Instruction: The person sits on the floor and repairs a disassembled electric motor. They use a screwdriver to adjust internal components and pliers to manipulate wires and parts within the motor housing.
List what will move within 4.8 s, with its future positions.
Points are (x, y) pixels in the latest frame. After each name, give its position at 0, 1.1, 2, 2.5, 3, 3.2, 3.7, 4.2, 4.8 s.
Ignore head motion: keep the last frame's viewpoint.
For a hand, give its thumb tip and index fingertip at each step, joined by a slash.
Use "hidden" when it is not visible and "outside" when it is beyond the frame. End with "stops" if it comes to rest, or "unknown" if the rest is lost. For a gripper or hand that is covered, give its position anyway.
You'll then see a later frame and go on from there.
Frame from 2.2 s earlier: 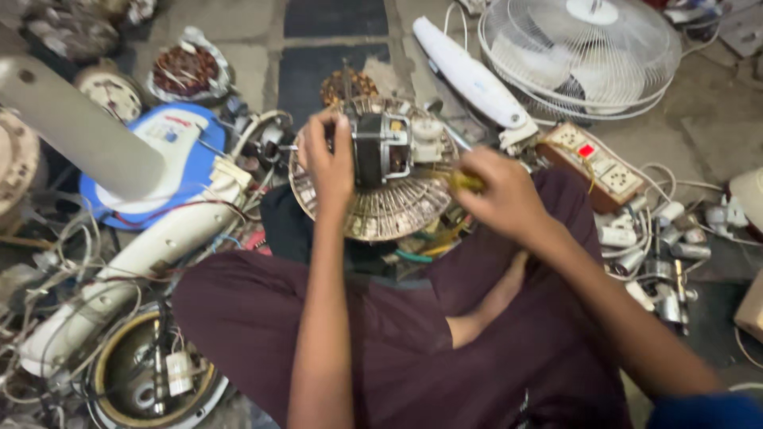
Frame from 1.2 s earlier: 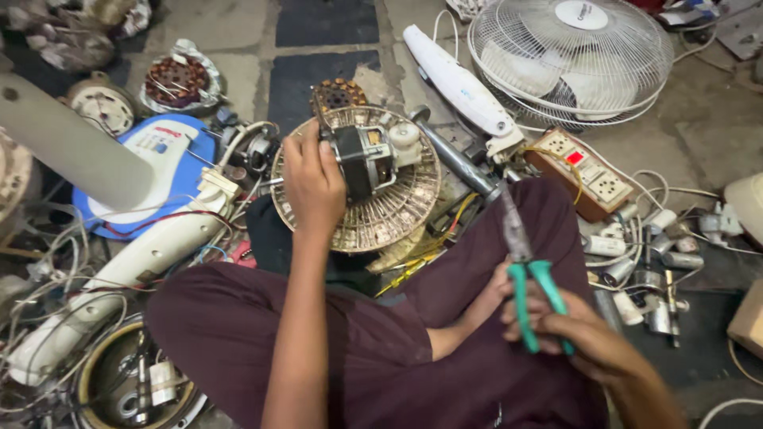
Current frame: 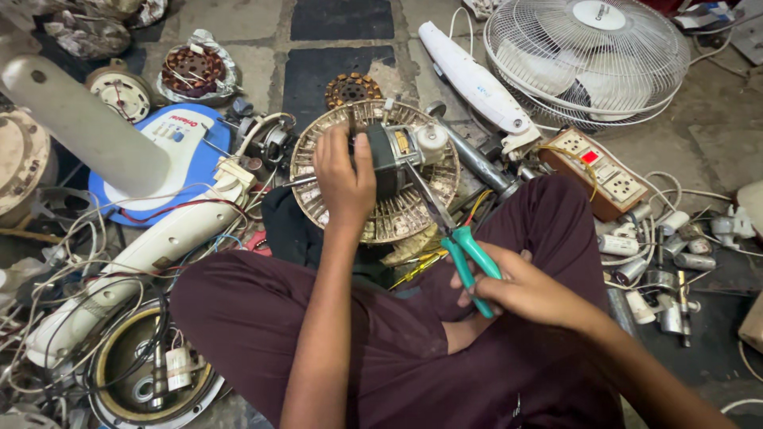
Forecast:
electric fan motor: (389, 155) (401, 150) (399, 147) (399, 144) (396, 139) (404, 136) (404, 134) (402, 137) (407, 139)
green-handled long-nose pliers: (455, 238) (465, 241) (466, 241) (464, 239) (476, 224) (481, 222) (482, 216) (473, 224) (472, 228)
left hand: (361, 136)/(354, 128) (397, 152)/(374, 131) (428, 176)/(368, 132) (428, 173)/(365, 134) (419, 170)/(364, 113) (428, 167)/(367, 108) (433, 155)/(383, 118) (429, 160)/(374, 113) (418, 166)/(385, 114)
right hand: (477, 285)/(456, 261) (463, 288)/(455, 258) (466, 292)/(457, 263) (460, 291)/(455, 264) (482, 273)/(469, 250) (486, 270)/(472, 247) (491, 263)/(476, 241) (477, 266)/(464, 244) (479, 273)/(458, 248)

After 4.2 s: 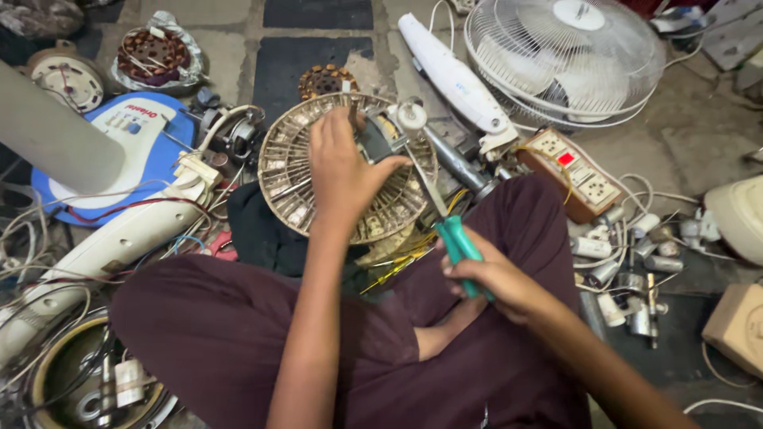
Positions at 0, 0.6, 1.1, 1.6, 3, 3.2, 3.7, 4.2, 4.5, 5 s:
left hand: (406, 160)/(349, 108) (395, 166)/(361, 110) (408, 171)/(354, 128) (409, 176)/(361, 110) (404, 171)/(354, 103) (406, 171)/(358, 101) (370, 125)/(366, 115) (359, 119)/(362, 111) stops
right hand: (453, 270)/(440, 247) (455, 277)/(435, 251) (460, 269)/(452, 248) (445, 278)/(436, 255) (438, 280)/(429, 254) (442, 280)/(429, 246) (442, 283)/(428, 247) (448, 286)/(429, 249) (447, 283)/(426, 243) (447, 286)/(425, 250)

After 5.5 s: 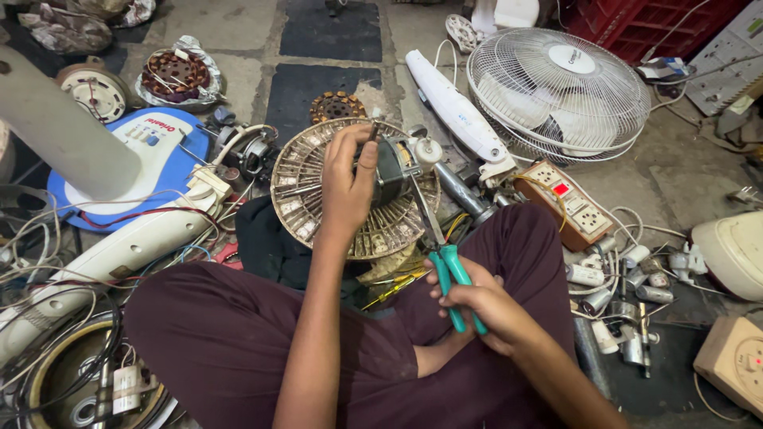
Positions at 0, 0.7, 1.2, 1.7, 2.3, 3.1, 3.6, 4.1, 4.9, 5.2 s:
electric fan motor: (391, 168) (388, 161) (385, 161) (386, 159) (386, 160) (369, 175) (371, 161) (377, 166) stops
yellow screwdriver: (389, 292) (389, 292) (389, 292) (389, 292) (389, 292) (377, 303) (410, 257) (424, 207) (424, 213) (425, 213)
green-handled long-nose pliers: (444, 253) (435, 251) (437, 258) (445, 253) (443, 260) (494, 400) stops
left hand: (374, 144)/(372, 137) (382, 157)/(352, 152) (373, 165)/(348, 156) (376, 165)/(348, 154) (376, 159)/(349, 147) (353, 124)/(359, 115) (354, 173)/(347, 165) (376, 184)/(376, 178) stops
right hand: (447, 298)/(426, 265) (425, 293)/(421, 267) (428, 293)/(429, 279) (444, 285)/(443, 270) (436, 296)/(425, 271) (390, 301)/(378, 292) (421, 256)/(417, 248) (435, 211)/(429, 207) (435, 210)/(427, 213) (438, 211)/(429, 214)

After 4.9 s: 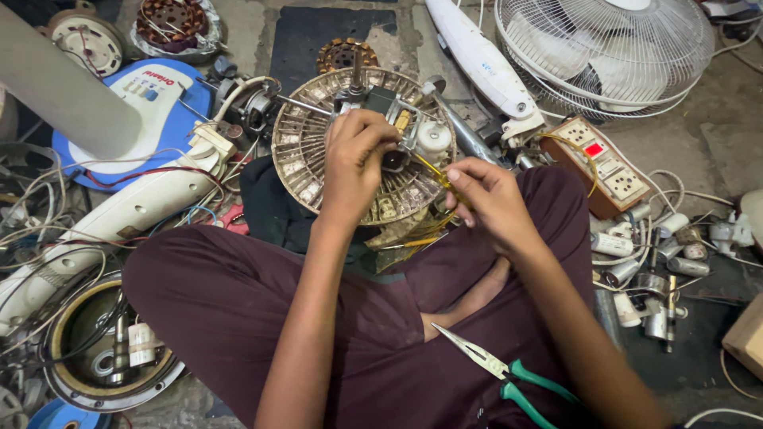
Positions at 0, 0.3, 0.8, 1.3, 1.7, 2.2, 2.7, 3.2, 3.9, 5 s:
yellow screwdriver: (440, 176) (441, 177) (451, 162) (454, 162) (444, 166) (445, 167) (444, 167) (451, 168) (444, 163) (459, 128)
left hand: (388, 144)/(393, 137) (391, 144)/(394, 138) (394, 147)/(395, 140) (391, 146)/(396, 140) (397, 149)/(401, 141) (400, 148)/(403, 141) (398, 148)/(401, 139) (398, 145)/(400, 127) (410, 157)/(396, 119) (427, 172)/(436, 163)
right hand: (453, 173)/(444, 176) (456, 174)/(446, 178) (450, 173)/(459, 165) (453, 172)/(462, 166) (451, 166)/(450, 190) (460, 163)/(455, 165) (458, 170)/(459, 162) (464, 164)/(446, 171) (450, 169)/(449, 167) (439, 139)/(436, 125)

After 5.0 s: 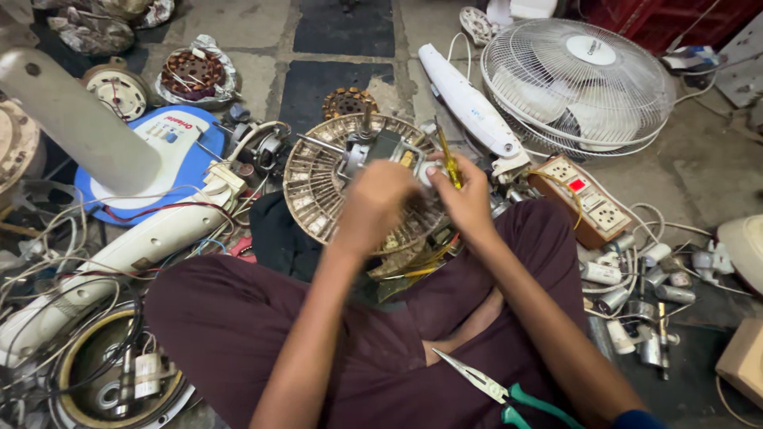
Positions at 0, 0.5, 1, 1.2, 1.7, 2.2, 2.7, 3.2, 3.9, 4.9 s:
yellow screwdriver: (449, 162) (465, 192) (429, 203) (428, 203) (428, 200) (432, 203) (432, 201) (433, 202) (445, 199) (438, 194)
left hand: (421, 202)/(429, 193) (363, 164)/(345, 143) (389, 181)/(336, 130) (385, 174)/(336, 128) (388, 176)/(340, 129) (391, 180)/(343, 130) (393, 183)/(338, 127) (395, 183)/(338, 126) (397, 182)/(338, 125) (390, 180)/(390, 173)
right hand: (432, 172)/(429, 160) (457, 202)/(464, 191) (439, 212)/(431, 203) (440, 212)/(432, 203) (445, 207)/(439, 205) (438, 208)/(436, 215) (437, 204)/(432, 212) (441, 211)/(444, 209) (447, 207)/(454, 173) (448, 202)/(459, 179)

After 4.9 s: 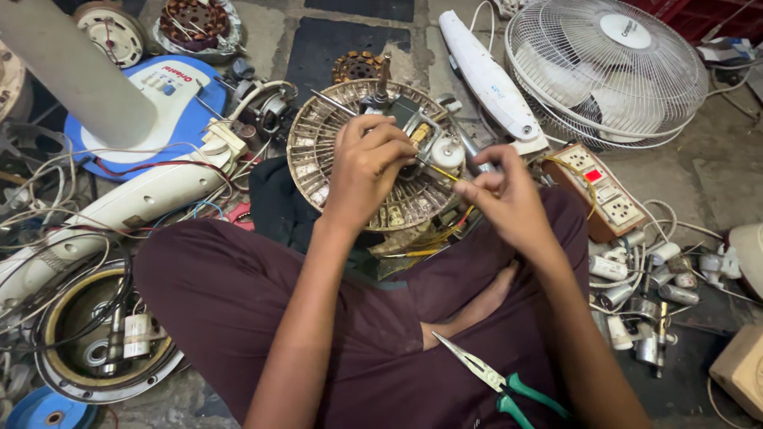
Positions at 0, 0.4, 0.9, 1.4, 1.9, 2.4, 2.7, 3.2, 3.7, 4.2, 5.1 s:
yellow screwdriver: (455, 179) (468, 185) (473, 191) (480, 212) (488, 234) (428, 172) (424, 176) (435, 176) (501, 185) (462, 189) (460, 184)
left hand: (408, 160)/(410, 152) (411, 163)/(417, 154) (412, 166)/(423, 156) (413, 173)/(429, 163) (398, 168)/(395, 118) (384, 149)/(360, 115) (388, 143)/(365, 113) (385, 93)/(394, 81) (395, 111)/(367, 78) (417, 163)/(360, 93) (406, 160)/(413, 151)
right hand: (466, 188)/(480, 164) (470, 196)/(485, 161) (465, 198)/(482, 166) (471, 216)/(476, 203) (463, 234)/(465, 226) (419, 162)/(425, 155) (425, 169)/(431, 156) (440, 173)/(440, 157) (483, 192)/(497, 171) (477, 200)/(478, 183) (470, 195)/(472, 177)

